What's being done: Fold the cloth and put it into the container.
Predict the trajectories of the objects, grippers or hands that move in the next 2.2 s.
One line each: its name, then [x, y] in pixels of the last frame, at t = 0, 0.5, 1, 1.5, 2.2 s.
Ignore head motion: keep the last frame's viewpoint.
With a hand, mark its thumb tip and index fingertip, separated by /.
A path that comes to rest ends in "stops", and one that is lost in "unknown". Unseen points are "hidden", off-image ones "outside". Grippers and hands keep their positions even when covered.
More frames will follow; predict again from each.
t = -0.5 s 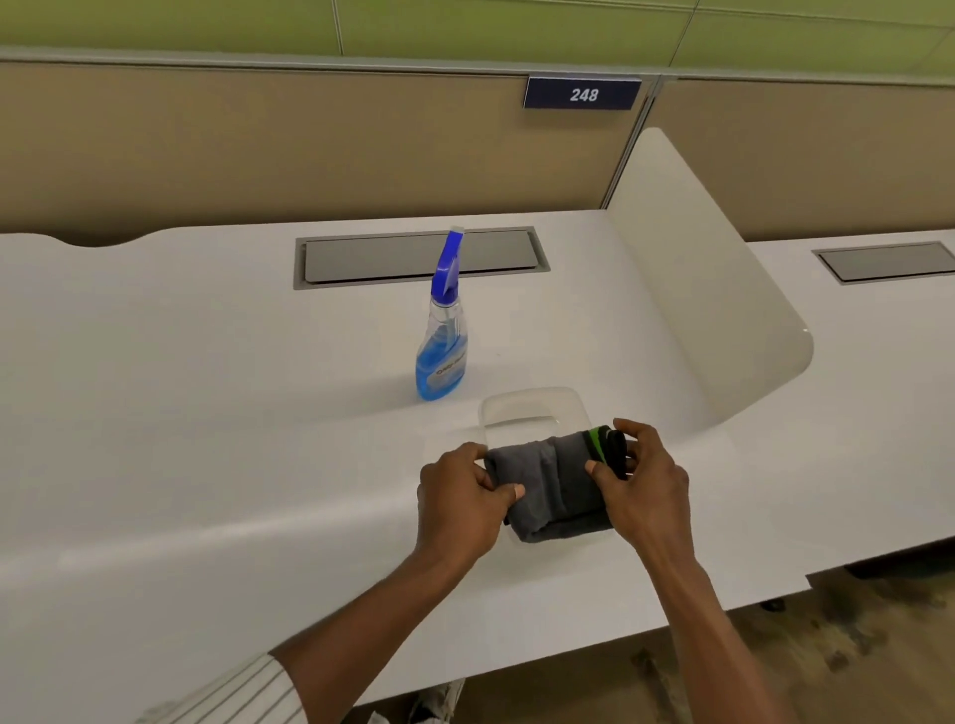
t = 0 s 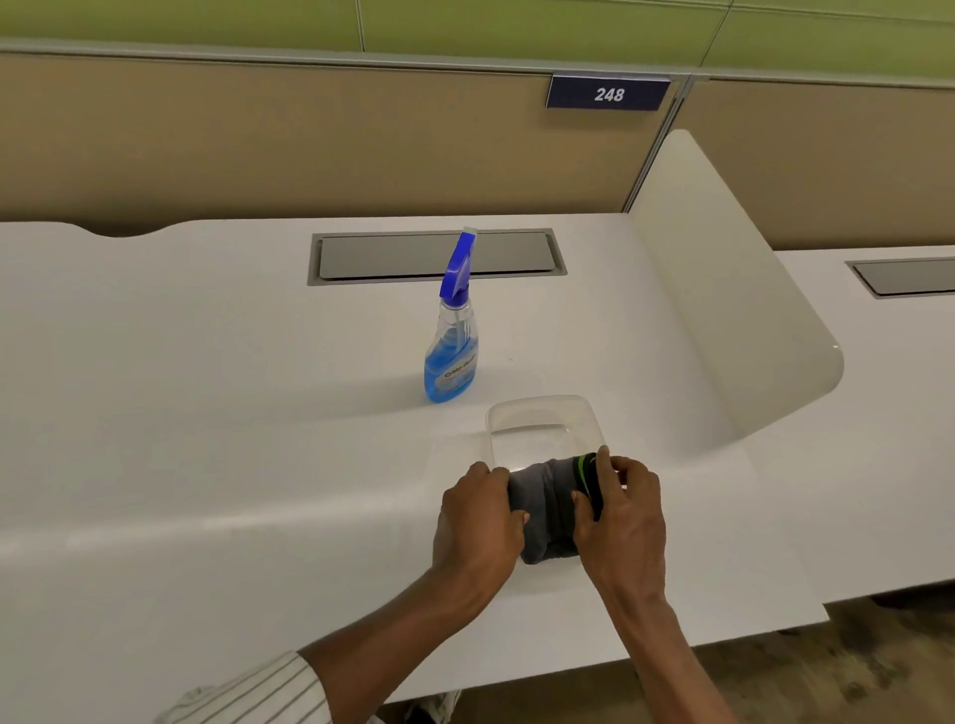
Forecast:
blue spray bottle: [454, 331] [454, 331] [454, 331] [449, 327] [587, 351]
left hand: [523, 495]/[502, 472] [521, 505]/[485, 454] [521, 496]/[490, 506] [520, 497]/[490, 510] [519, 498]/[489, 519]
right hand: [583, 502]/[606, 458] [587, 505]/[603, 469] [474, 356]/[506, 321] [437, 331]/[462, 307] [569, 356]/[609, 325]

